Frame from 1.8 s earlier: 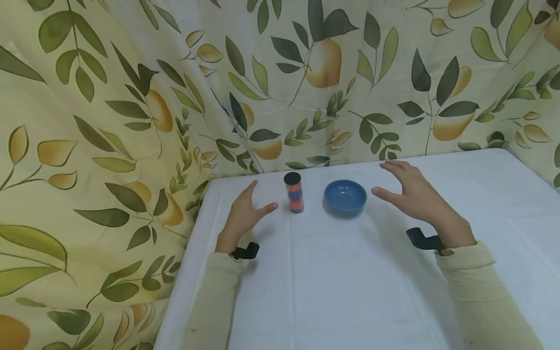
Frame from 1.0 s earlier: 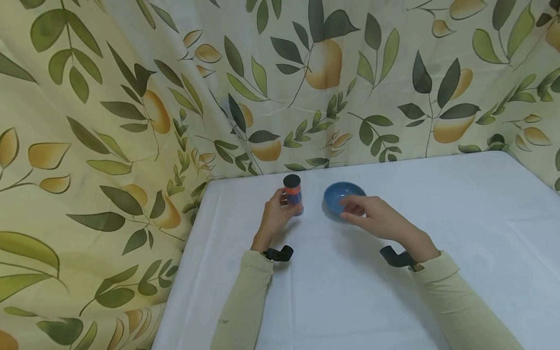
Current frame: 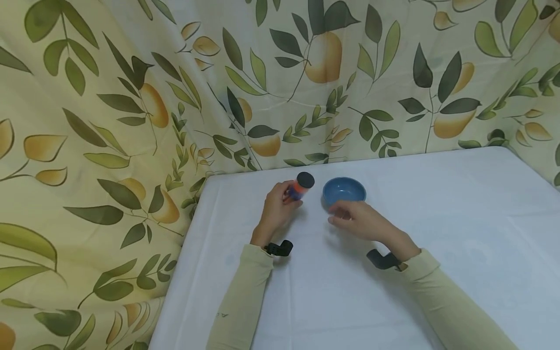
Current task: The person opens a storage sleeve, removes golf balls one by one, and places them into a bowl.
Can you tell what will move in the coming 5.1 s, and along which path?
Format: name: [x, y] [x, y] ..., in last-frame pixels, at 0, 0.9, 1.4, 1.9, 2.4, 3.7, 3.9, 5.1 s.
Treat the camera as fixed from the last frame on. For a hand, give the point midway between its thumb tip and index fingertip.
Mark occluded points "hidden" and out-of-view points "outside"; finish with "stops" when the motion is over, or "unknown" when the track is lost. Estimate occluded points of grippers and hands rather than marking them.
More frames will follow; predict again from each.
clear plastic tube: [297, 191] [308, 205] [306, 213] [306, 216] stops
black round cap: [305, 180] [327, 201] [327, 210] [326, 212] stops
orange golf ball: [300, 188] [317, 204] [316, 213] [316, 215] stops
blue golf ball: [296, 194] [303, 206] [302, 214] [301, 216] stops
orange golf ball: [291, 197] [292, 207] [291, 214] [290, 216] stops
left hand: [309, 193] [317, 207] [313, 215] [314, 218] stops
right hand: [339, 217] [338, 203] [335, 213] [334, 215] [334, 216] stops

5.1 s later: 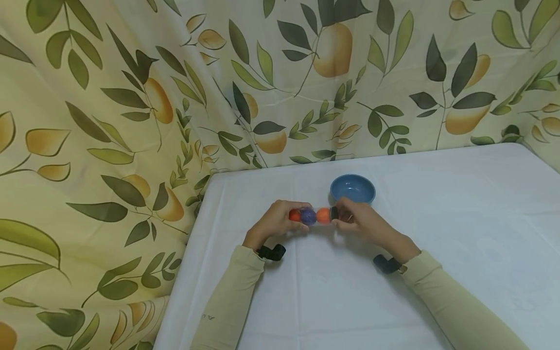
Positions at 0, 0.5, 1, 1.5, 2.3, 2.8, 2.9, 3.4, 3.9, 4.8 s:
black round cap: [334, 214] [333, 213] [336, 216] [338, 211] [335, 227] stops
orange golf ball: [324, 216] [323, 215] [325, 218] [323, 215] [317, 207] [317, 207] [317, 207] [317, 206] [323, 209] [326, 208]
blue golf ball: [308, 217] [308, 216] [309, 218] [306, 215] [300, 208] [300, 208] [300, 208] [301, 207] [306, 209] [307, 207]
orange golf ball: [295, 216] [295, 215] [296, 216] [293, 214] [287, 208] [287, 208] [287, 208] [287, 208] [292, 208] [293, 206]
left hand: [320, 219] [320, 219] [322, 220] [319, 219] [311, 211] [311, 210] [310, 210] [310, 209] [315, 210] [318, 207]

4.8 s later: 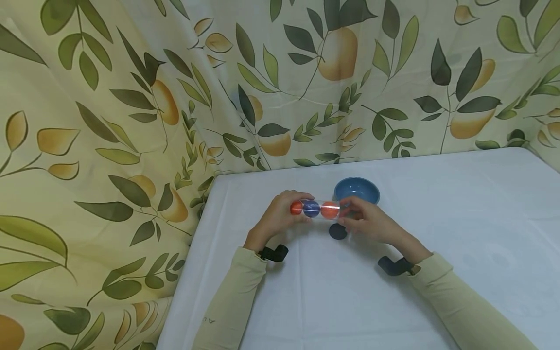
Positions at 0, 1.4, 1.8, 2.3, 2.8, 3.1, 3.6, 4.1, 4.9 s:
orange golf ball: [330, 210] [344, 206] [353, 196] [367, 190] [364, 186] [362, 188] [365, 190] [363, 191] [345, 197]
right hand: [348, 214] [352, 209] [364, 198] [376, 190] [373, 185] [371, 187] [374, 189] [372, 191] [378, 185]

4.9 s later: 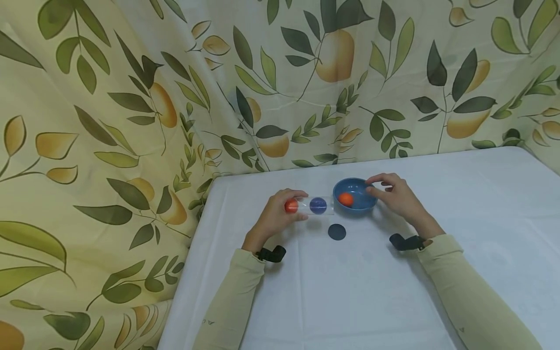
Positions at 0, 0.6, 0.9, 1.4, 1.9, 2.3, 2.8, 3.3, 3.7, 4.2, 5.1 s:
blue golf ball: [318, 205] [316, 204] [315, 203] [314, 203] [311, 204] [319, 204] [327, 204] [329, 204] [332, 202] [352, 186] [368, 180]
orange golf ball: [291, 206] [289, 205] [288, 204] [287, 203] [292, 203] [302, 204] [309, 204] stops
right hand: [376, 185] [365, 190] [351, 201] [339, 204] [336, 207] [336, 207] [338, 207] [338, 207] [342, 205] [362, 189] [377, 181]

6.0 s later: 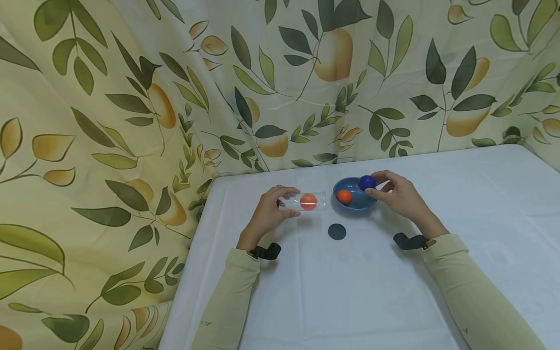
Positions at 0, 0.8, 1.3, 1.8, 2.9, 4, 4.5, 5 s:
blue golf ball: [367, 184] [366, 189] [364, 190] [365, 191] [359, 202] stops
orange golf ball: [308, 201] [308, 202] [308, 202] [309, 203] [309, 202] [310, 202] [311, 203] [324, 203]
right hand: [376, 183] [375, 188] [374, 190] [374, 191] [381, 185] [343, 203] [337, 205] [337, 206]

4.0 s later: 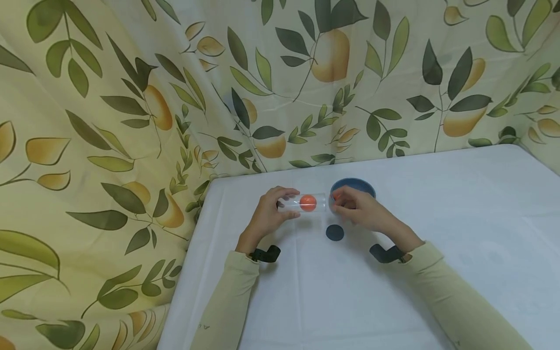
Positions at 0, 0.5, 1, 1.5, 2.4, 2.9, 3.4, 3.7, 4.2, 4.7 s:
orange golf ball: [308, 203] [308, 204] [322, 204] [325, 204] [313, 204] [314, 204] [332, 203] [335, 199] [348, 187] [362, 183]
right hand: [341, 204] [335, 206] [335, 207] [335, 207] [338, 205] [336, 207] [337, 207] [341, 202] [355, 188] [369, 182]

